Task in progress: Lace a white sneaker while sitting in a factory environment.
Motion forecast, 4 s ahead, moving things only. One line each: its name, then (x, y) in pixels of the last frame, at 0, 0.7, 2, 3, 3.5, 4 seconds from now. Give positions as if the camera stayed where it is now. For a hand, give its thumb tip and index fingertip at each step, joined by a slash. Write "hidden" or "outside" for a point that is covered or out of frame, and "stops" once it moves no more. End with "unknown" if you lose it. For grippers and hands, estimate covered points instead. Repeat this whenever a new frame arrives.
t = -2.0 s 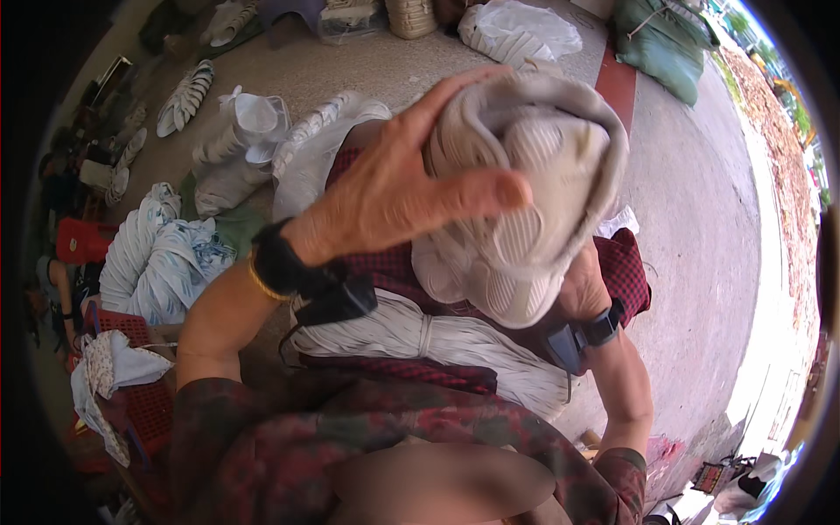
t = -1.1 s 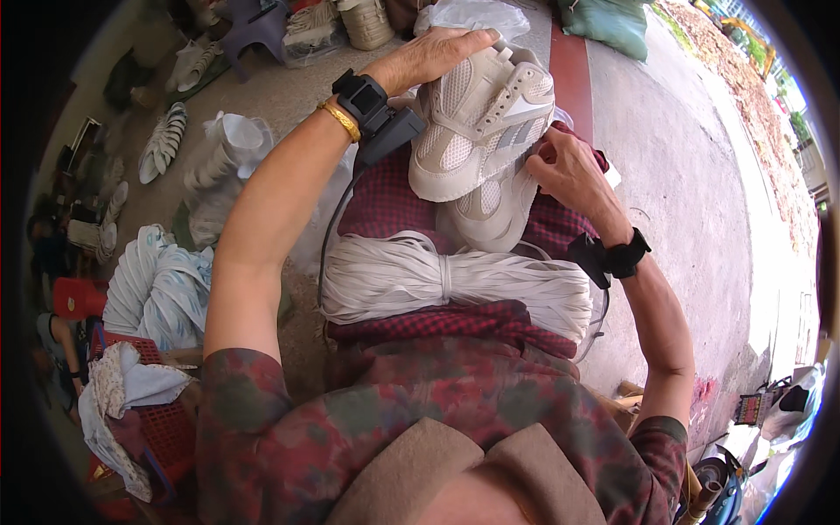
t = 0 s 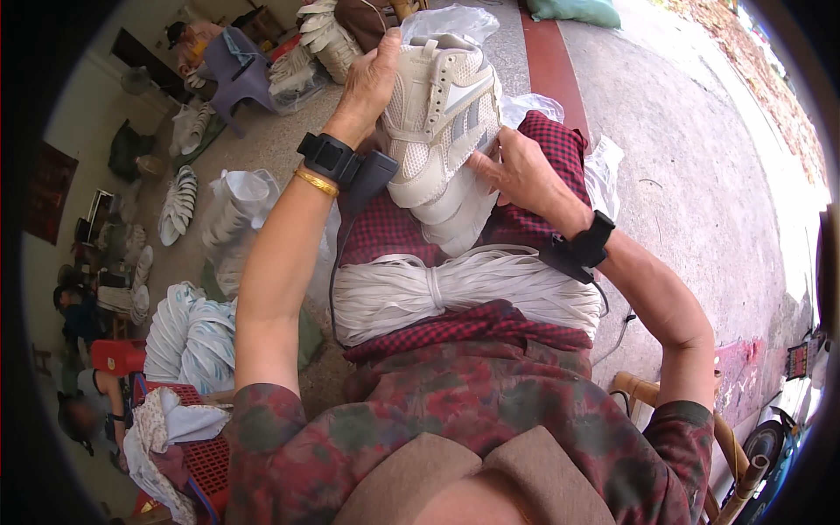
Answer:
stack of white sneaker uppers: (440, 138) (425, 136) (439, 175) (461, 174) (454, 182) (460, 178)
left hand: (389, 31)/(414, 54) (389, 31)/(409, 53) (369, 100)/(400, 118) (438, 123)/(404, 110) (443, 152)/(418, 107) (448, 149)/(416, 113)
right hand: (463, 154)/(493, 158) (471, 191)/(480, 148) (485, 139)/(467, 131) (455, 78)/(451, 73) (440, 133)/(447, 100) (441, 126)/(452, 91)

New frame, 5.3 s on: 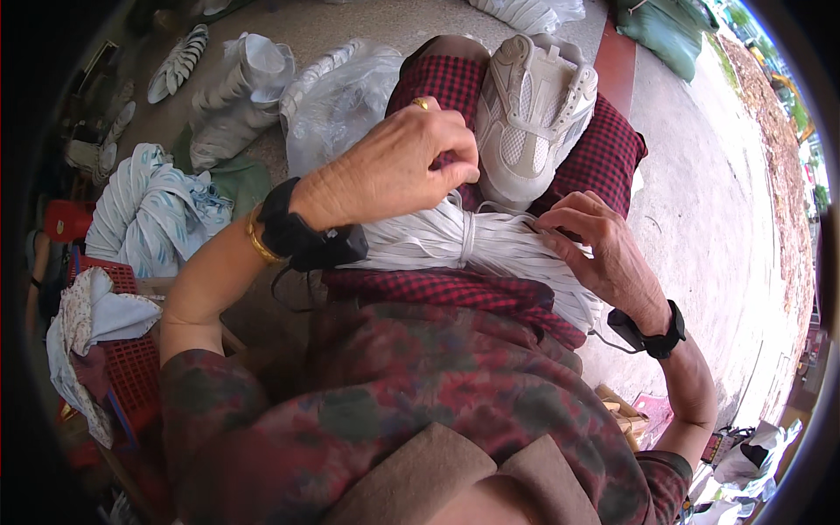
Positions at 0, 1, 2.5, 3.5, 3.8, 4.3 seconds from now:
single white shoelace: hidden hidden hidden (676, 109) (651, 253) (537, 183)

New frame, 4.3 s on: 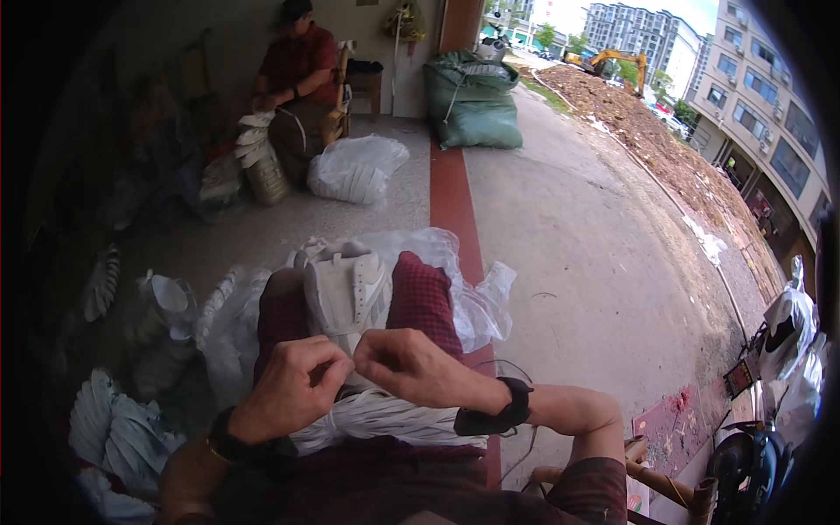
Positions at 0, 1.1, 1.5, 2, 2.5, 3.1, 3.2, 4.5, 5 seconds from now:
single white shoelace: (352, 367) (351, 331) (354, 327) (356, 325) hidden hidden hidden (281, 315) (344, 321)
left hand: (343, 366)/(340, 370) (340, 319)/(331, 329) (342, 324)/(334, 334) (346, 325)/(338, 332) (365, 298)/(364, 320) (346, 300)/(340, 308) (375, 289)/(364, 285) unknown
right hand: (359, 370)/(363, 369) (368, 313)/(376, 308) (369, 317)/(378, 313) (369, 314)/(372, 315) (377, 298)/(389, 296) (345, 319)/(361, 310) (365, 302)/(381, 297) (410, 309)/(431, 327) (373, 286)/(368, 242)

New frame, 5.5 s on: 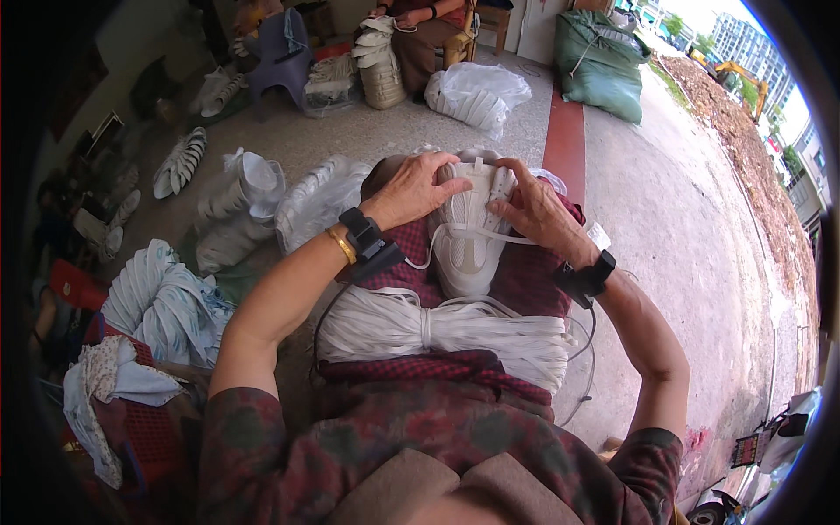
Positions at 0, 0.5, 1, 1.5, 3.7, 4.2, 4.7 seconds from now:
single white shoelace: (466, 230) (464, 227) (433, 223) (447, 228) (434, 249) (362, 231) (461, 245)
left hand: (468, 186)/(458, 164) (428, 274)/(429, 240) (372, 141)/(371, 137) (430, 247)/(433, 215) (61, 234)/(62, 224) unknown
right hand: (494, 206)/(498, 167) (513, 254)/(513, 245) (482, 235)/(484, 191) (483, 232)/(485, 188) (765, 275)/(763, 271) (701, 206)/(702, 196) (578, 198)/(578, 197)

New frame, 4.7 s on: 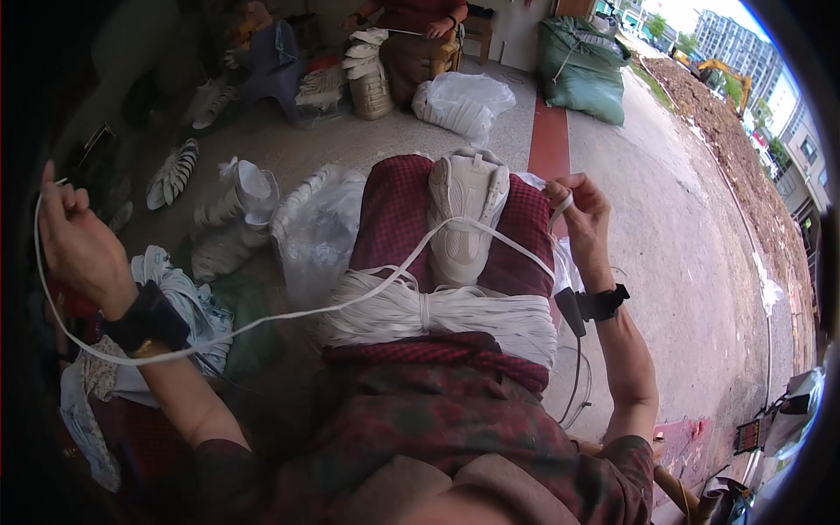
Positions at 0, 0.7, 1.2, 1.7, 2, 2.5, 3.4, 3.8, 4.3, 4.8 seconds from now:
single white shoelace: (446, 222) (449, 226) (451, 228) (447, 226) (452, 230) (434, 242) (428, 238) (415, 257) (420, 260) (408, 247)
left hand: (52, 190)/(57, 163) (424, 224)/(427, 222) (435, 235)/(426, 222) (428, 227)/(418, 203) (434, 225)/(433, 199) (425, 232)/(439, 222) (414, 225)/(428, 222) (425, 217)/(416, 212) (439, 219)/(429, 216) (428, 211)/(414, 210)
right hand: (554, 187)/(554, 186) (479, 237)/(485, 237) (472, 230)/(477, 231) (475, 231)/(481, 231) (476, 232)/(482, 227) (486, 241)/(473, 218) (476, 243)/(480, 229) (489, 228)/(468, 224) (471, 240)/(474, 226) (450, 226)/(449, 218)

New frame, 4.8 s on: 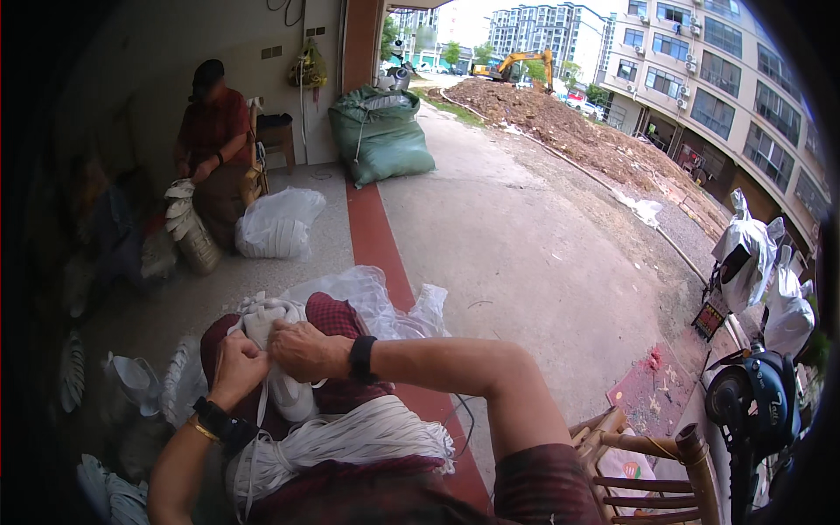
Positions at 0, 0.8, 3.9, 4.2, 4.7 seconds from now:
single white shoelace: (264, 394) (336, 368) (177, 295) (192, 267) (280, 357)
left hand: (264, 357)/(253, 360) (279, 313)/(289, 312) unknown
right hand: (289, 361)/(286, 353) (310, 340)/(320, 341) (181, 293)/(175, 261) (225, 280)/(229, 308) (244, 276)/(247, 288)

